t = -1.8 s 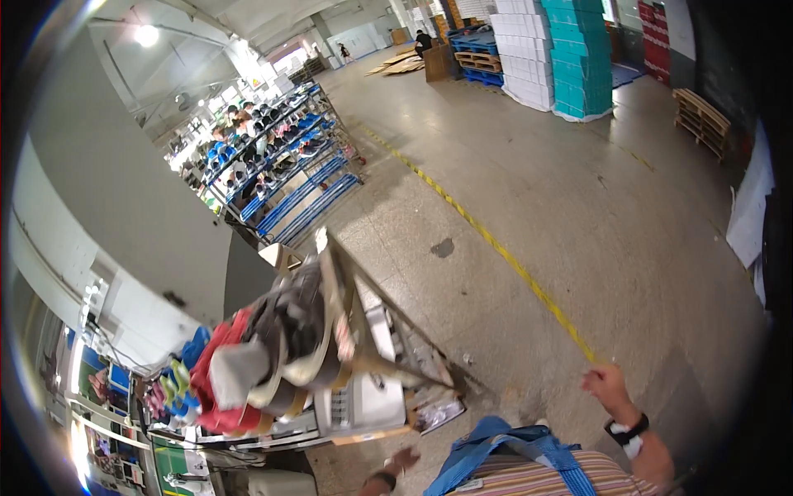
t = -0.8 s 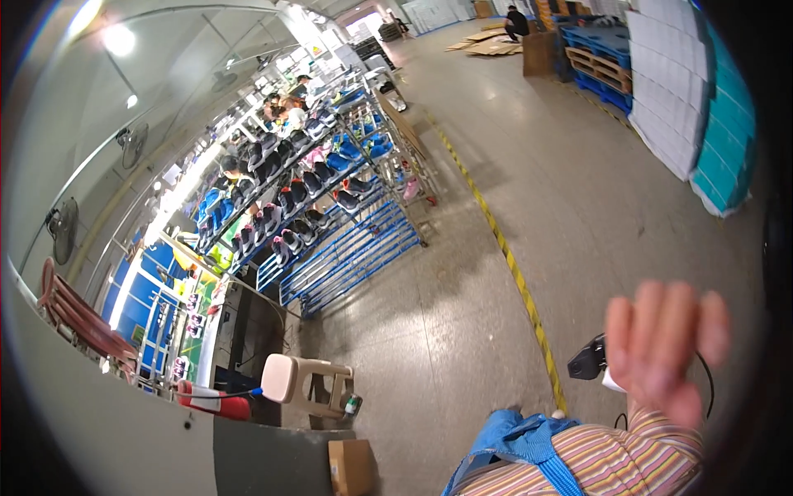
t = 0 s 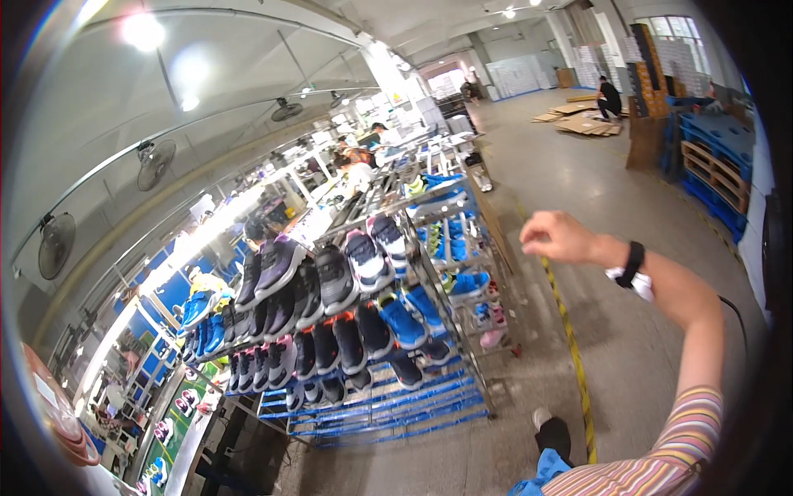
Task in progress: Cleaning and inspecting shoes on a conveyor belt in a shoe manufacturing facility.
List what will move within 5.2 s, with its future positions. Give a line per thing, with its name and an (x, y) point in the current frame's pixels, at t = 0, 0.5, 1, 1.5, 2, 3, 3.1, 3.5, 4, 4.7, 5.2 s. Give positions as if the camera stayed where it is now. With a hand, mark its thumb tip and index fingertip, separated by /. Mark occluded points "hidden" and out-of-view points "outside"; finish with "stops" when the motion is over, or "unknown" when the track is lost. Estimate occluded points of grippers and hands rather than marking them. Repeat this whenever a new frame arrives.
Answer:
blue sneaker with white sole: (440, 197) (440, 197) (410, 147) (504, 468) outside hidden hidden hidden hidden hidden hidden
blue sneaker with white sole: (436, 182) (436, 182) (393, 126) (385, 483) outside hidden hidden hidden hidden hidden hidden
left hand: outside outside (475, 488)/(468, 487) outside outside unknown
right hand: (526, 250)/(528, 243) (422, 198)/(419, 195) (406, 144)/(404, 137) outside/(377, 495) outside unknown

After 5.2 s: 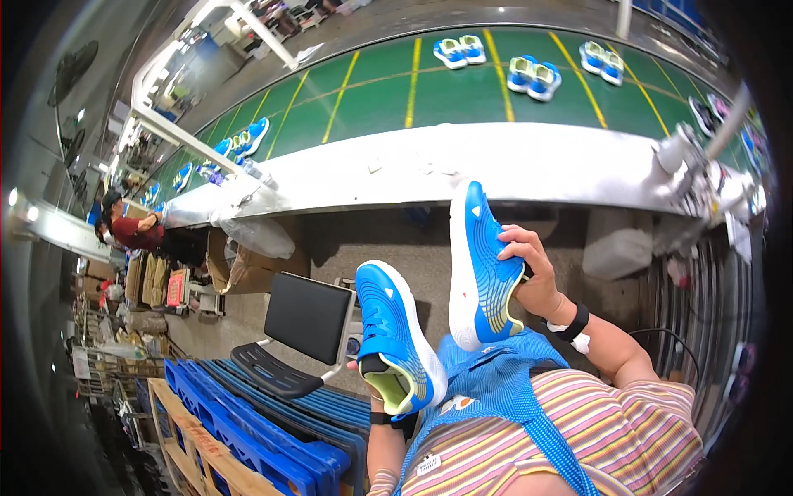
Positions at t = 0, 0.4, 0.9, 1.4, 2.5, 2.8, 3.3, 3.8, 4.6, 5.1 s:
blue sneaker with white sole: (483, 268) (399, 181) (357, 155) (334, 148) (336, 178) (332, 185) (337, 183) (332, 190) stops
blue sneaker with white sole: (396, 339) (345, 254) (313, 199) (297, 177) stops
small white cleaning cloth: hidden (429, 167) (429, 167) (429, 167) (450, 173) (456, 175) (370, 158) (327, 178) stops
left hand: (363, 336)/(381, 324) (320, 254)/(336, 247) (295, 199)/(307, 199) (286, 171)/(289, 169) (312, 183)/(328, 177) (310, 187)/(323, 183) (315, 192)/(328, 186) (314, 192)/(330, 193) stops
right hand: (494, 279)/(504, 258) (410, 189)/(413, 170) (366, 165)/(366, 148) (334, 160)/(340, 146) (450, 165)/(453, 167) (454, 168)/(456, 171) (364, 148)/(367, 148) (320, 175)/(323, 176) stops

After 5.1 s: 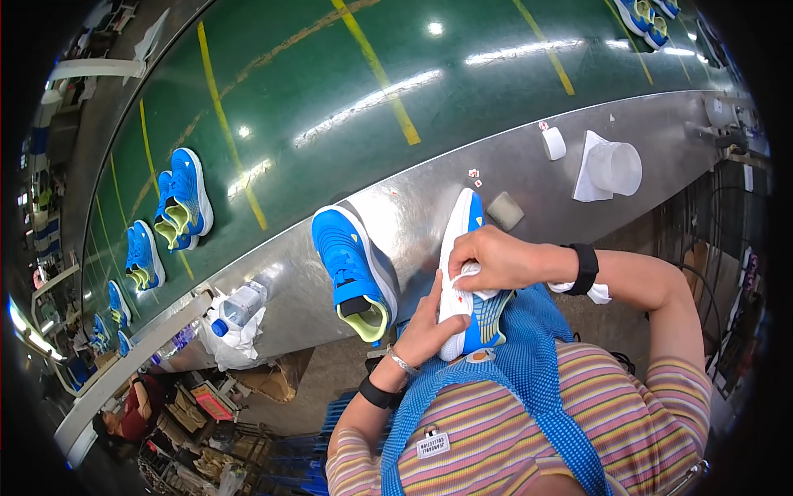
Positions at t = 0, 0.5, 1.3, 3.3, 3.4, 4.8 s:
blue sneaker with white sole: (471, 283) (470, 282) (468, 269) (465, 267) (466, 269) (467, 278)
small white cleaning cloth: (468, 273) (475, 267) (489, 290) (463, 292) (462, 283) (443, 288)
right hand: (464, 280)/(457, 270) (470, 282)/(466, 271) (476, 297)/(473, 293) (462, 288)/(457, 278) (462, 283)/(456, 274) (461, 287)/(454, 281)

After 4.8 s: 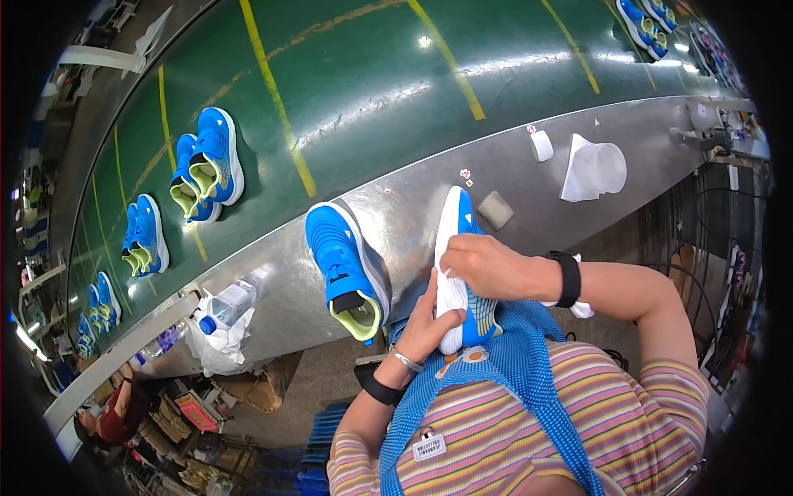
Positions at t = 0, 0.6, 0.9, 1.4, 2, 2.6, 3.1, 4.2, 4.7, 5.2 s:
blue sneaker with white sole: (463, 275) (465, 276) (464, 276) (465, 278) (461, 277) (450, 251) (424, 226) (404, 248) stops
small white cleaning cloth: (447, 272) (441, 266) (438, 264) (433, 259) (442, 264) (452, 270) (484, 254) (332, 328) (270, 327) (248, 313)
left hand: (460, 314)/(438, 271) (463, 310)/(445, 270) (465, 310)/(445, 267) (461, 311)/(441, 268) (454, 311)/(439, 271) (448, 308)/(420, 260) (410, 274)/(412, 253) (324, 337)/(319, 328) (268, 331)/(273, 325) (251, 304)/(215, 305)
right hand: (460, 281)/(452, 275) (459, 281)/(452, 270) (462, 285)/(456, 276) (447, 260)/(441, 255) (456, 270)/(446, 262) (455, 275)/(448, 260) (485, 255)/(461, 232) (330, 329)/(330, 322) (274, 333)/(266, 323) (245, 315)/(246, 309)

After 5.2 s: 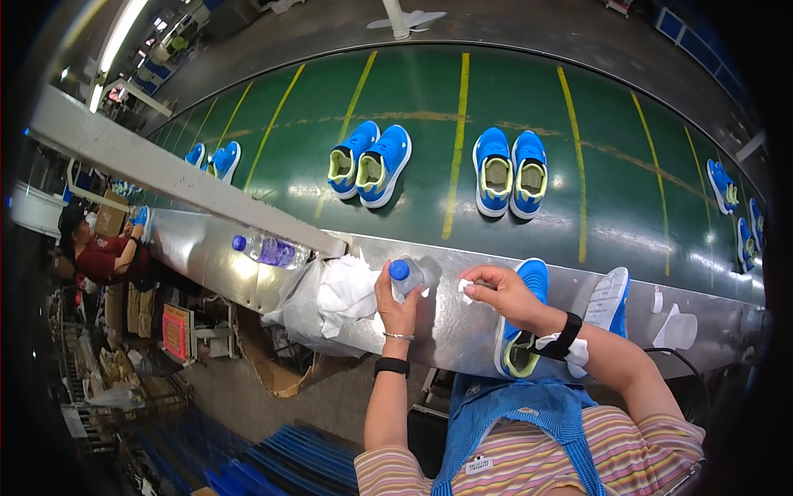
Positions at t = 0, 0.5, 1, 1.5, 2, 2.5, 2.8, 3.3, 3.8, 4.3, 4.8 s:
blue sneaker with white sole: (607, 304) (607, 304) (607, 304) (607, 304) (607, 304) (596, 320) (610, 339) (583, 365) (574, 364) stops
small white cleaning cloth: (467, 289) (467, 266) (460, 277) (451, 302) (594, 373) (601, 354) (611, 365) (570, 363) (558, 362) (557, 369) (555, 374)
clear plastic bottle with blue cap: (408, 277) (416, 267) (395, 266) (366, 279) (347, 272) stops
left hand: (420, 290)/(387, 263) (420, 287)/(427, 254) (409, 281)/(438, 266) (383, 286)/(360, 258) (369, 308)/(336, 288) (557, 368)/(531, 338) (564, 377)/(542, 349) (552, 399)/(534, 380) (552, 399)/(531, 381) stops
right hand: (468, 288)/(463, 285) (468, 264)/(465, 261) (457, 271)/(452, 271) (458, 296)/(449, 296) (593, 366)/(588, 363) (603, 342)/(596, 341) (612, 354)/(607, 351) (572, 366)/(569, 360) (562, 370)/(557, 366) stops

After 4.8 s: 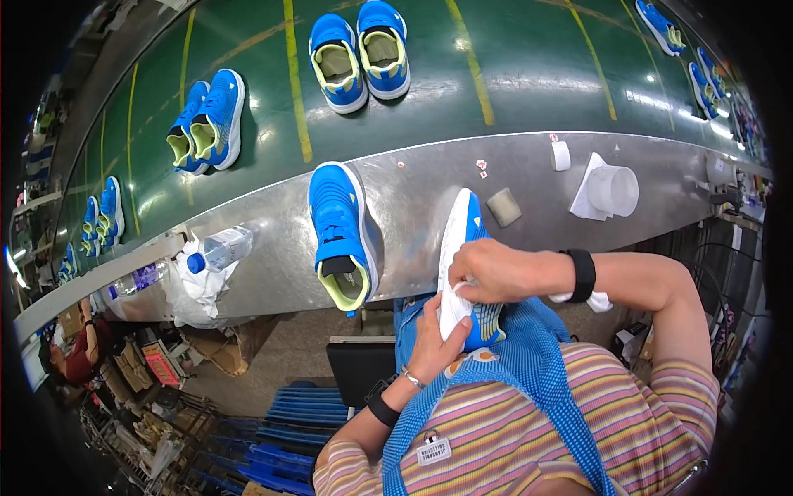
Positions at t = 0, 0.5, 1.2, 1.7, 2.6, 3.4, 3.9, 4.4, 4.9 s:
left hand: (466, 321)/(442, 294) (462, 321)/(440, 296) (460, 323)/(441, 300) (458, 323)/(439, 297) (452, 330)/(433, 290) (467, 325)/(449, 293) (473, 323)/(453, 291) (478, 323)/(457, 292) (471, 322)/(450, 290)
right hand: (464, 284)/(460, 277) (461, 287)/(460, 280) (458, 292)/(457, 288) (456, 295)/(453, 291) (458, 300)/(456, 293) (481, 294)/(468, 287) (480, 286)/(466, 277) (480, 286)/(467, 276) (465, 275)/(462, 272)

